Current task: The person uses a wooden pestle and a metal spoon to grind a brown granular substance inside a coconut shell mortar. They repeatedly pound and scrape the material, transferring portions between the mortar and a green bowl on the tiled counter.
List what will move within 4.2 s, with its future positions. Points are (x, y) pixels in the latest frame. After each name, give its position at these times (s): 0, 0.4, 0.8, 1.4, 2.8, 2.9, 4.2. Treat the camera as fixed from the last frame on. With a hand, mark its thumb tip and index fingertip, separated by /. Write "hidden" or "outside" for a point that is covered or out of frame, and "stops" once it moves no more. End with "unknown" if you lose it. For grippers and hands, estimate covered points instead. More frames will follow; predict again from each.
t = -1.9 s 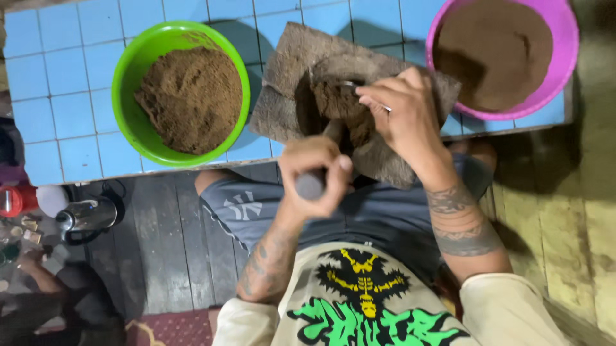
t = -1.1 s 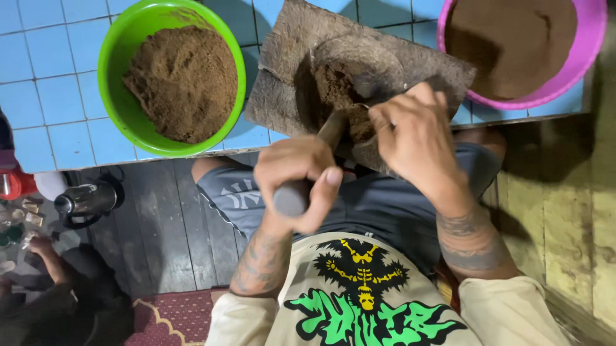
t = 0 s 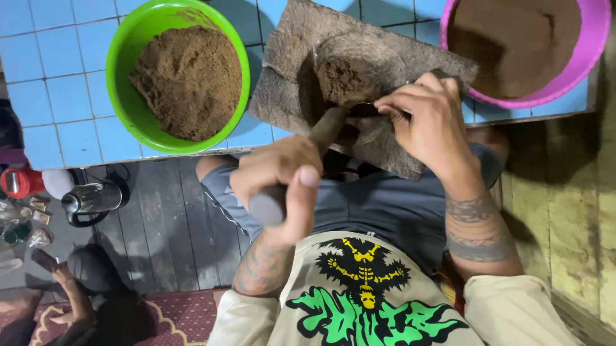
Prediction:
wooden pestle: (306, 152) (322, 147) (326, 140) (312, 134) (329, 128) (337, 136) (332, 154)
metal spoon: (377, 108) (384, 83) (384, 100) (385, 84) (388, 83) (389, 85) (370, 110)
left hand: (313, 161)/(310, 196) (349, 153)/(332, 186) (351, 154)/(332, 182) (332, 134)/(309, 166) (341, 139)/(319, 165) (353, 149)/(327, 177) (351, 203)/(324, 224)
right hand: (381, 107)/(382, 111) (381, 83)/(380, 90) (391, 100)/(384, 101) (380, 87)/(378, 81) (394, 99)/(385, 88) (401, 102)/(385, 85) (376, 115)/(360, 112)

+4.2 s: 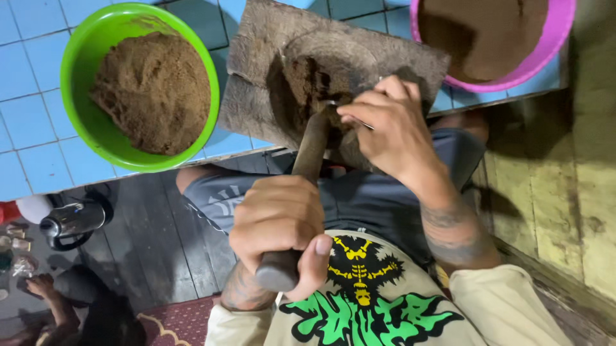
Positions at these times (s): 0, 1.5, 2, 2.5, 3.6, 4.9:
wooden pestle: (304, 179) (275, 180) (288, 180) (287, 170) (296, 159) (303, 146)
metal spoon: (346, 111) (346, 110) (347, 110) (347, 100) (357, 100) (362, 105)
left hand: (328, 234)/(303, 253) (303, 220)/(288, 253) (319, 218)/(305, 247) (316, 207)/(302, 237) (323, 188)/(308, 206) (335, 158)/(312, 179)
right hand: (353, 117)/(336, 114) (346, 120)/(345, 115) (351, 120)/(346, 117) (352, 118)/(345, 110) (368, 116)/(354, 106) (382, 122)/(363, 107)

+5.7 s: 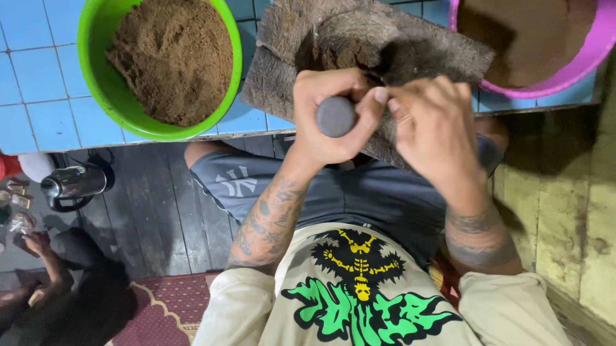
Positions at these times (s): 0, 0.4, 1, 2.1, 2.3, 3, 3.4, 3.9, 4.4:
wooden pestle: (341, 100) (308, 100) (304, 124) (312, 149) (321, 138) (332, 129) (338, 131) (341, 128) (332, 121)
metal spoon: (386, 86) (382, 88) (396, 88) (377, 88) (392, 102) (394, 70) (398, 74) (394, 77) (397, 65)
left hand: (379, 91)/(355, 120) (344, 78)/(314, 124) (318, 115)/(306, 150) (344, 154)/(321, 193) (356, 157)/(329, 195) (362, 141)/(338, 174) (371, 152)/(342, 177) (376, 145)/(352, 174) (350, 120)/(333, 154)
right hand: (399, 100)/(388, 98) (391, 103)/(383, 98) (404, 102)/(396, 92) (378, 105)/(376, 99) (403, 111)/(392, 104) (398, 86)/(391, 74) (407, 93)/(398, 80) (404, 93)/(390, 77) (406, 87)/(396, 71)

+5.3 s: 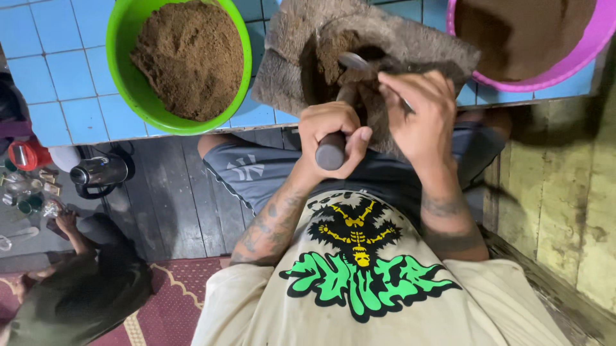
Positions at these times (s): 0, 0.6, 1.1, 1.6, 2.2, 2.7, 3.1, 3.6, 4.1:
wooden pestle: (341, 116) (327, 102) (330, 111) (306, 122) (300, 132) (303, 127) (306, 130) (325, 121) (319, 123)
metal spoon: (379, 76) (388, 63) (375, 59) (373, 68) (370, 92) (376, 92) (376, 82) (380, 88) (399, 86)
left hand: (367, 124)/(345, 147) (332, 97)/(321, 130) (360, 112)/(338, 143) (325, 119)/(312, 153) (331, 133)/(311, 168) (323, 131)/(304, 162) (322, 129)/(309, 167) (340, 130)/(320, 159) (341, 134)/(315, 155)
right hand: (385, 88)/(377, 78) (388, 78)/(380, 64) (387, 75)/(375, 62) (385, 92)/(372, 73) (374, 106)/(370, 99) (372, 101)/(371, 91) (381, 95)/(373, 87) (386, 100)/(381, 88) (394, 88)/(392, 82)

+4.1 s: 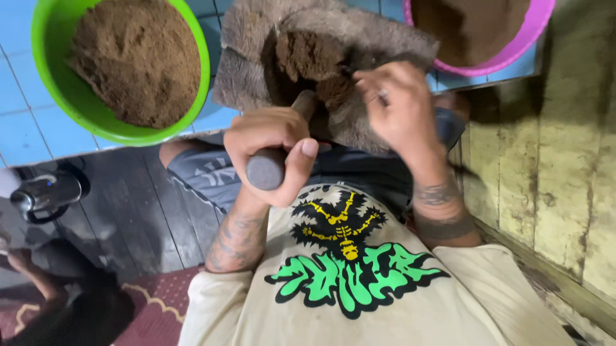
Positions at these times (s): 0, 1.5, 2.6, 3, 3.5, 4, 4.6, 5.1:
wooden pestle: (289, 127) (294, 129) (300, 108) (302, 113) (299, 114) stops
metal spoon: (364, 82) (335, 80) (358, 56) (339, 45) (340, 58) (357, 81) (356, 62) (349, 53)
left hand: (313, 138)/(287, 161) (318, 146)/(301, 165) (320, 130)/(304, 150) stops
right hand: (360, 84)/(357, 78) (341, 89)/(333, 81) (366, 44)/(361, 50) (348, 38)/(342, 39) (348, 55)/(341, 55) (367, 75)/(361, 78) (364, 58)/(360, 56) (357, 44)/(359, 42)

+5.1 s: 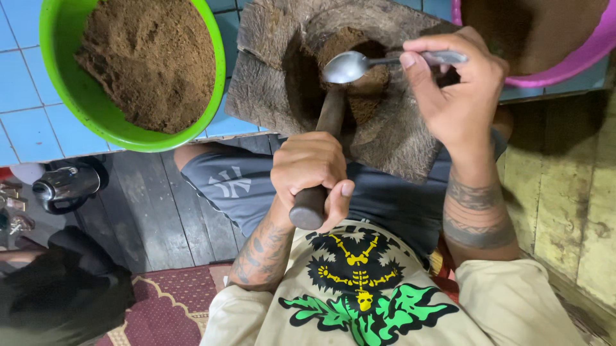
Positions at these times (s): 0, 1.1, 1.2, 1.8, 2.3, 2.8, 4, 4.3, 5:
wooden pestle: (324, 146) (331, 158) (332, 158) (351, 133) (345, 199) (337, 186) (321, 185) (325, 290) (323, 192)
metal spoon: (393, 62) (410, 56) (407, 62) (416, 66) (379, 77) (391, 69) (395, 60) (374, 94) (390, 65)
left hand: (352, 180)/(331, 193) (353, 187)/(327, 199) (358, 182)/(328, 198) (366, 127)/(326, 152) (388, 227)/(355, 243) (355, 200)/(331, 217) (356, 200)/(326, 214) outside/(334, 341) (337, 200)/(315, 212)
right hand: (405, 51)/(407, 48) (420, 52)/(416, 44) (418, 55)/(412, 50) (420, 57)/(415, 52) (383, 78)/(386, 84) (396, 70)/(389, 63) (402, 67)/(397, 55) (371, 92)/(370, 93) (396, 73)/(388, 56)

